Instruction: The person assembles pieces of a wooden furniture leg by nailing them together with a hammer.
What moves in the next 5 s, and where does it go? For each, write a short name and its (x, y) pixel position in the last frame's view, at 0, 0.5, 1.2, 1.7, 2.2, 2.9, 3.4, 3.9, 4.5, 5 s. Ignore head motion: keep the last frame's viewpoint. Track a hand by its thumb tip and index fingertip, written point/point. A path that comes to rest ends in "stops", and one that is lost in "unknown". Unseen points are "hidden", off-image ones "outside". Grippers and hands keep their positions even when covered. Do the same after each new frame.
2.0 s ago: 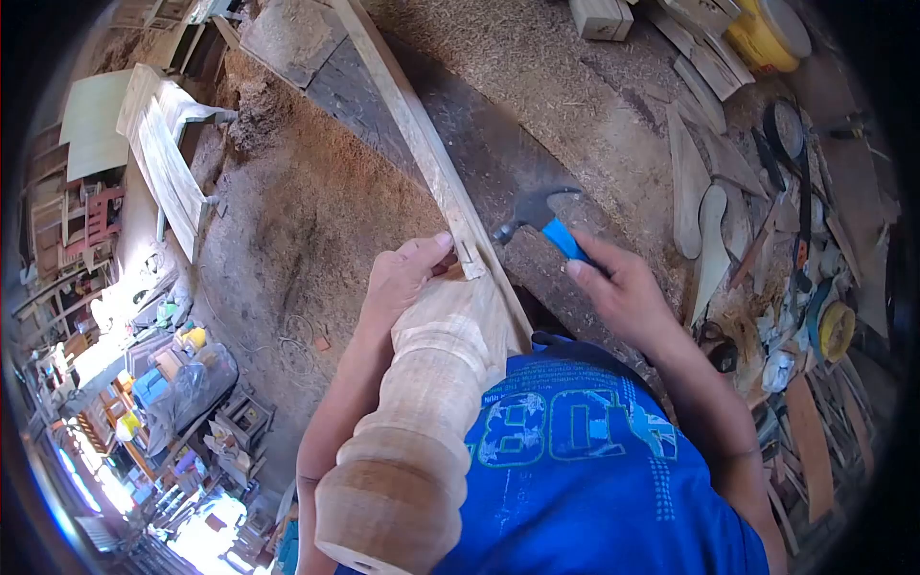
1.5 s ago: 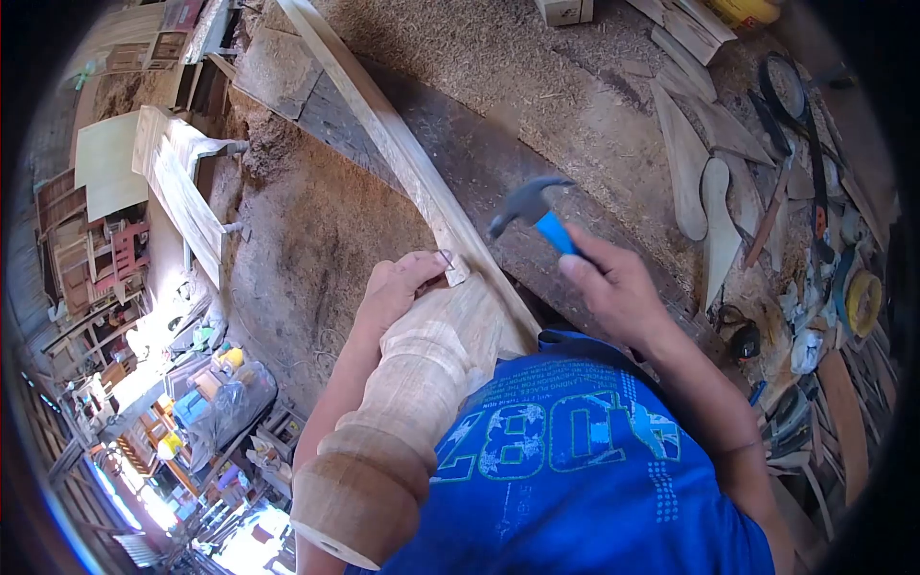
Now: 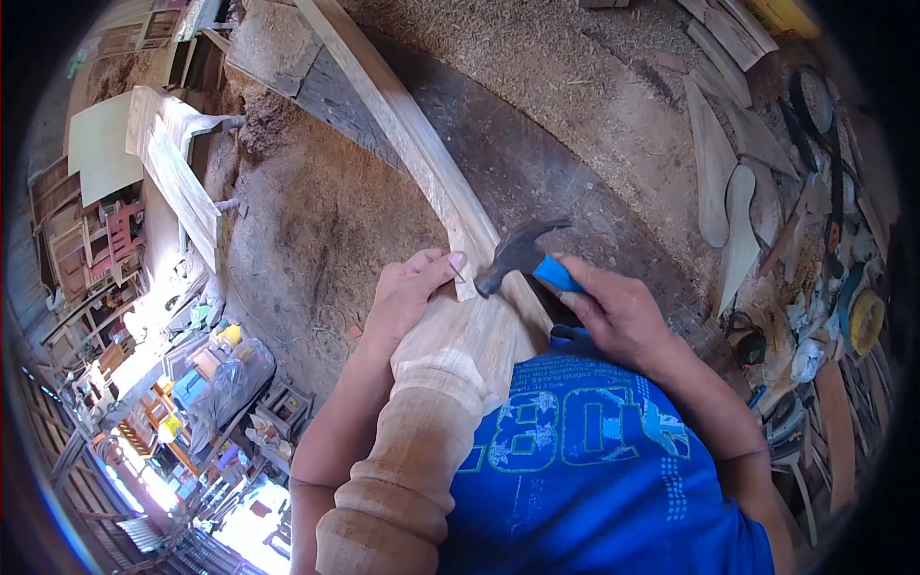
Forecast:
claw hammer with blue handle: (546, 269) (612, 217) (521, 213) (436, 209) (436, 120) outside (461, 255) (445, 197) (467, 259) (470, 243)
wooden furniture leg assembly with long rail: (482, 295) (483, 291) (472, 296) (465, 290) (469, 301) (473, 292) (471, 298) (469, 299) (469, 297) (463, 302)
small metal nail: (459, 273) (456, 275) (467, 271) (473, 265) (471, 267) (479, 269) (479, 269) (479, 269) hidden hidden
left hand: (459, 257)/(461, 262) (461, 260)/(463, 259) (458, 258)/(468, 260) (456, 256)/(467, 263) (455, 255)/(466, 266) (449, 230)/(468, 251) (447, 236)/(463, 256) (444, 238)/(466, 252) stops
right hand: (569, 297)/(559, 254) (617, 250)/(616, 219) (564, 242)/(551, 205) (506, 215)/(462, 178) (496, 158)/(474, 103) (471, 62)/(454, 16) (530, 220)/(496, 166) (512, 240)/(466, 192) (553, 270)/(505, 224) (543, 276)/(494, 228)

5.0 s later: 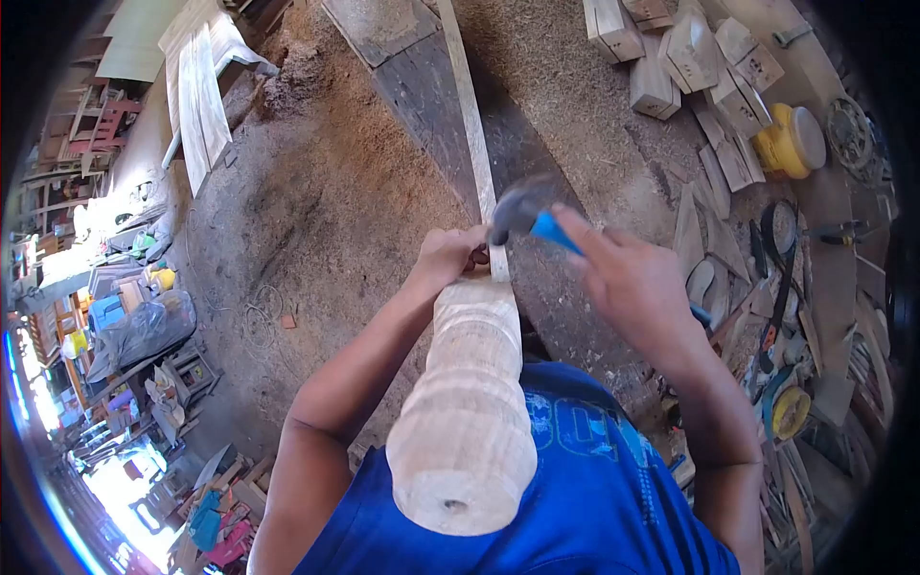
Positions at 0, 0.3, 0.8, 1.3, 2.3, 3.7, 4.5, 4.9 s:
claw hammer with blue handle: (551, 227) (614, 271) (608, 301) (606, 298) (607, 299) (634, 363) stops
wooden furniture leg assembly with long rail: (489, 287) (497, 295) (591, 383) (470, 328) (448, 294) (476, 287) (556, 265) (554, 277)
left hand: (494, 232)/(496, 259) (439, 244)/(439, 234) (516, 468)/(394, 342) (262, 405)/(258, 328) (243, 329)/(265, 303) (300, 304)/(318, 297) (391, 332)/(411, 332) (498, 352)/(485, 311)
right hand: (586, 270)/(563, 226) (618, 300)/(625, 272) (602, 330)/(618, 303) (600, 323)/(619, 298) (599, 323)/(619, 297) (564, 346)/(579, 351) (651, 316)/(657, 320) (652, 317)/(656, 320)

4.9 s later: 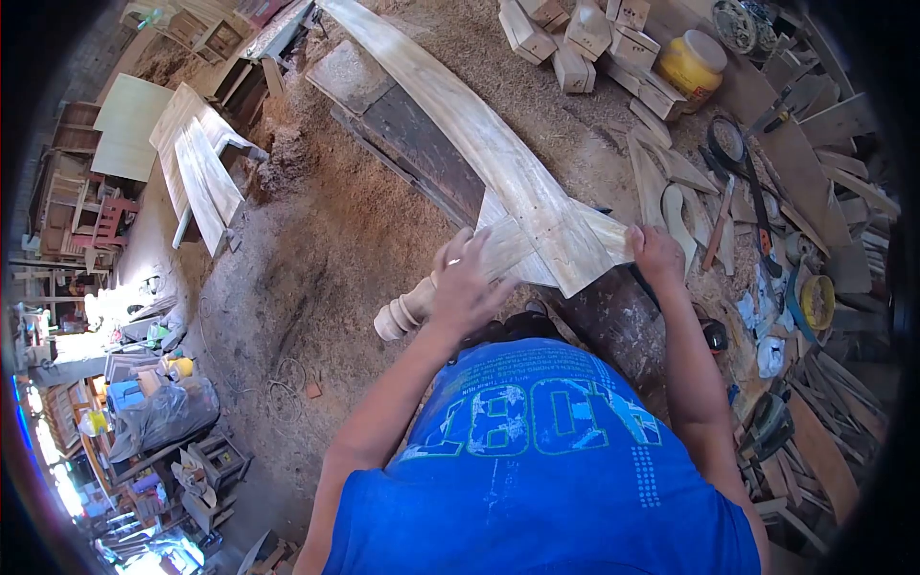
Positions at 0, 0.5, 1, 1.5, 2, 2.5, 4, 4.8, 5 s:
left hand: (512, 278)/(491, 248) (551, 294)/(521, 263) (500, 310)/(480, 302) (444, 333)/(423, 303) (419, 350)/(402, 315) (412, 371)/(404, 361) (390, 372)/(403, 376) (416, 326)/(383, 305) (426, 333)/(395, 303)
right hand: (636, 228)/(643, 236) (636, 229)/(643, 238) (635, 230)/(641, 234) (638, 229)/(642, 232) (634, 228)/(640, 234) (602, 215)/(606, 209) (504, 264)/(496, 258) (617, 210)/(622, 208) (619, 219)/(631, 226)

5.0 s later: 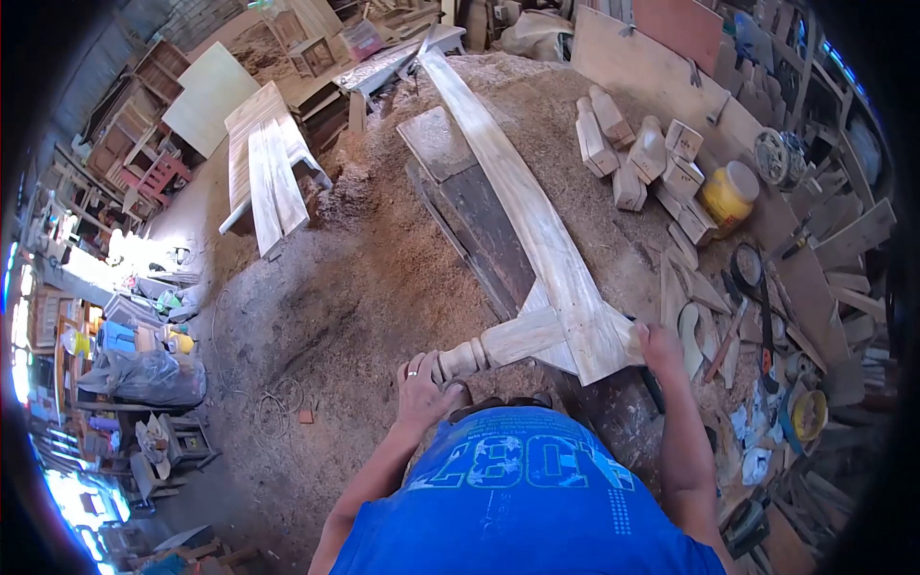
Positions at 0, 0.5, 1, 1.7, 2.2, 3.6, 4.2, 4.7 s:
wooden furniture leg assembly with long rail: (578, 309) (542, 324) (523, 331) (497, 341) (559, 327) (631, 315) (611, 313) (605, 312)
left hand: (456, 388)/(438, 354) (437, 365)/(427, 354) (473, 406)/(479, 402) (465, 377)/(475, 377) (526, 401)/(528, 403) (577, 340)/(558, 301) (635, 293)/(623, 266) (634, 293)/(624, 267)
right hand: (641, 326)/(649, 333) (601, 351)/(616, 363) (572, 366)/(595, 377) (544, 382)/(561, 392) (628, 348)/(642, 350) (702, 369)/(705, 369) (757, 353)/(754, 354) (769, 316)/(765, 320)

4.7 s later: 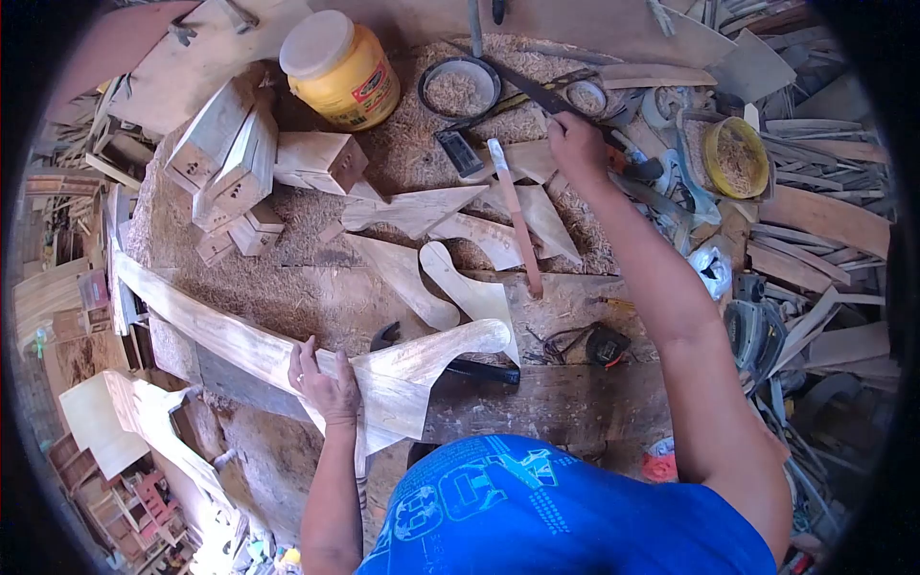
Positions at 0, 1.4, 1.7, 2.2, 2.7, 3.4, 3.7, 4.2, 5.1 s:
round clear plastic container of nails: (459, 89) (458, 89) (463, 89) (395, 214) (345, 279) (263, 329) (248, 306) (291, 281) (277, 304)
right hand: (550, 122)/(551, 126) (494, 76)/(500, 65) (494, 72)/(499, 70) (413, 191)/(410, 181) (342, 252)/(335, 247) (220, 291)/(226, 299) (211, 271)/(218, 283) (270, 253)/(266, 248) (247, 267)/(249, 272)

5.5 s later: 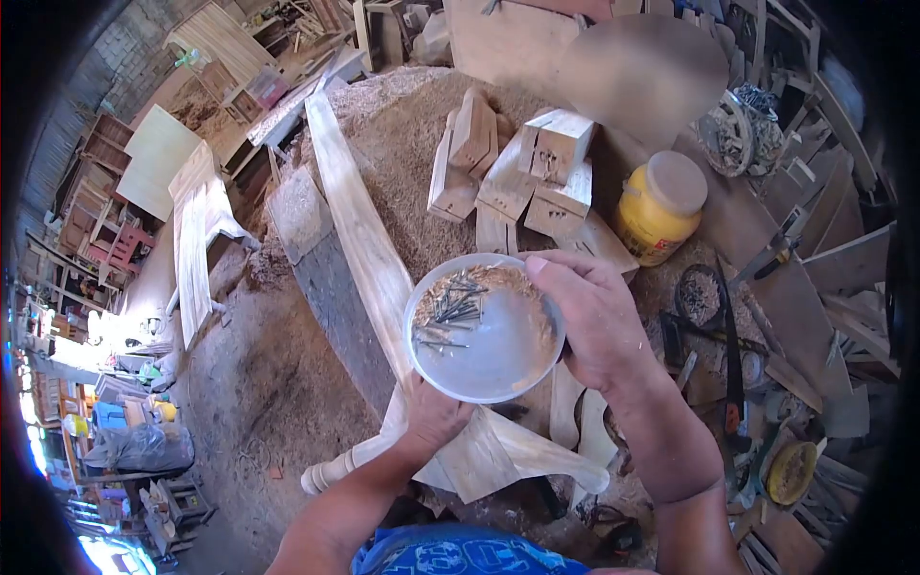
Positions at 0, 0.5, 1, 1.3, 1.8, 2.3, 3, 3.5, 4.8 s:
round clear plastic container of nails: (483, 328) (500, 321) (471, 414) (482, 425) (489, 437) (424, 475) (397, 472) stops
left hand: (477, 390)/(475, 369) (478, 398)/(465, 370) (391, 404)/(440, 397) (400, 414)/(383, 382) (426, 428)/(405, 389) (379, 429)/(455, 438) (346, 433)/(417, 443) (349, 438)/(414, 448) (349, 443)/(410, 447)
right hand: (536, 260)/(508, 268) (549, 296)/(531, 299) (515, 411)/(507, 396) (523, 426)/(517, 405) (538, 438)/(530, 419) (475, 478)/(473, 453) (408, 500)/(386, 482) (381, 505)/(381, 498) (387, 516)/(383, 509)

